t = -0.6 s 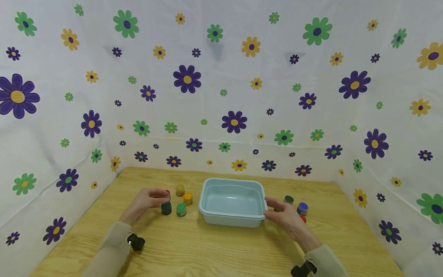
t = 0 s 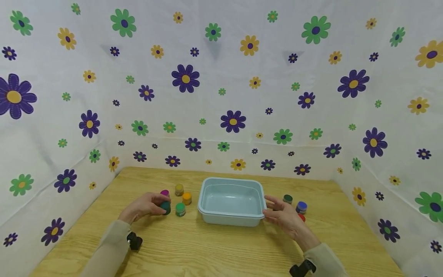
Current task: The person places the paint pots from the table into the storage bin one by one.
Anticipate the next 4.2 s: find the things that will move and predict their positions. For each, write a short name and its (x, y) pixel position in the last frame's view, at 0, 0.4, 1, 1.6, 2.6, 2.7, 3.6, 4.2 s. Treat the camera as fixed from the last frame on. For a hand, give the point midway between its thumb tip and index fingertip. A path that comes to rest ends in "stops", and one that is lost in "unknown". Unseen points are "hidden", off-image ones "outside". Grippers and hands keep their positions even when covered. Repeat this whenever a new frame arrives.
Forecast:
dark teal paint pot: (165, 207) (165, 207) (166, 201) (187, 188) (222, 190) (224, 191) (241, 190) (245, 193)
left hand: (171, 204) (171, 204) (171, 198) (191, 184) (226, 188) (228, 187) (243, 186) (248, 191)

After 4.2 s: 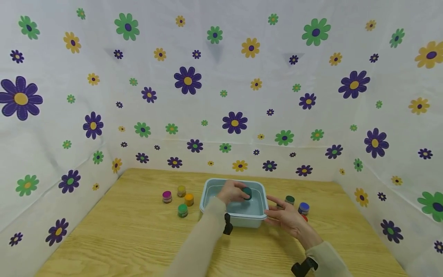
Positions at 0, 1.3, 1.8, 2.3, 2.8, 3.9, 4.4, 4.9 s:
left hand: (250, 192) (249, 195) (249, 195) (248, 189) (238, 182) (198, 185) (188, 197) (188, 207)

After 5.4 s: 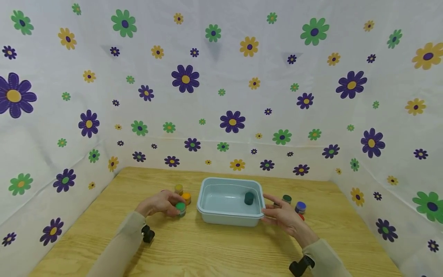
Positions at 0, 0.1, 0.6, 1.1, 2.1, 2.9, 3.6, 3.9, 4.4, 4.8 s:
light green paint pot: (180, 209) (180, 208) (184, 199) (196, 190) (223, 186) (237, 197) (242, 200) (244, 203) (245, 206) (247, 206)
left hand: (185, 206) (185, 206) (189, 197) (201, 188) (228, 185) (241, 195) (245, 197) (246, 200) stops

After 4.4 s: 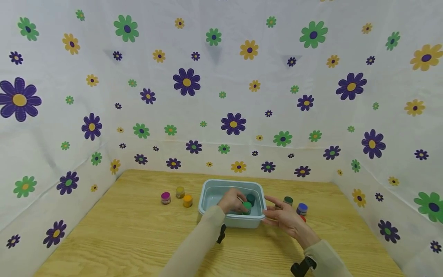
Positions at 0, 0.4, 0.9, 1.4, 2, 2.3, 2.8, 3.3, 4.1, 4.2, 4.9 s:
left hand: (248, 205) (248, 204) (249, 204) (246, 200) (233, 189) (225, 186) (206, 187) (195, 187) (192, 193) (193, 195) (194, 197)

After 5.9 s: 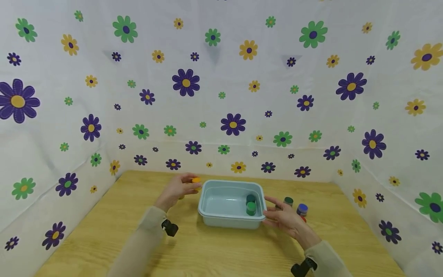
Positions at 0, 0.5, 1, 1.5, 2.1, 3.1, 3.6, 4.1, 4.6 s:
orange paint pot: (196, 183) (210, 183) (224, 186) (230, 188) (235, 193) (237, 202) (239, 200) stops
left hand: (202, 180) (216, 181) (229, 184) (234, 186) (239, 191) (239, 200) (240, 199) stops

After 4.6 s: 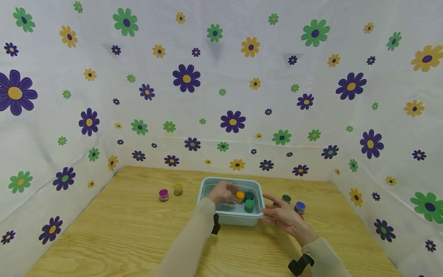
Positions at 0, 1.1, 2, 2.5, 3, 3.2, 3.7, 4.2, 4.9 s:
magenta paint pot: (163, 195) (163, 195) (163, 195) (163, 195) (163, 195) (163, 195) (164, 195) (164, 194) (169, 184)
left hand: (239, 194) (224, 177) (190, 178) (173, 177) (167, 185) (168, 188) (171, 192) (171, 192) (175, 182)

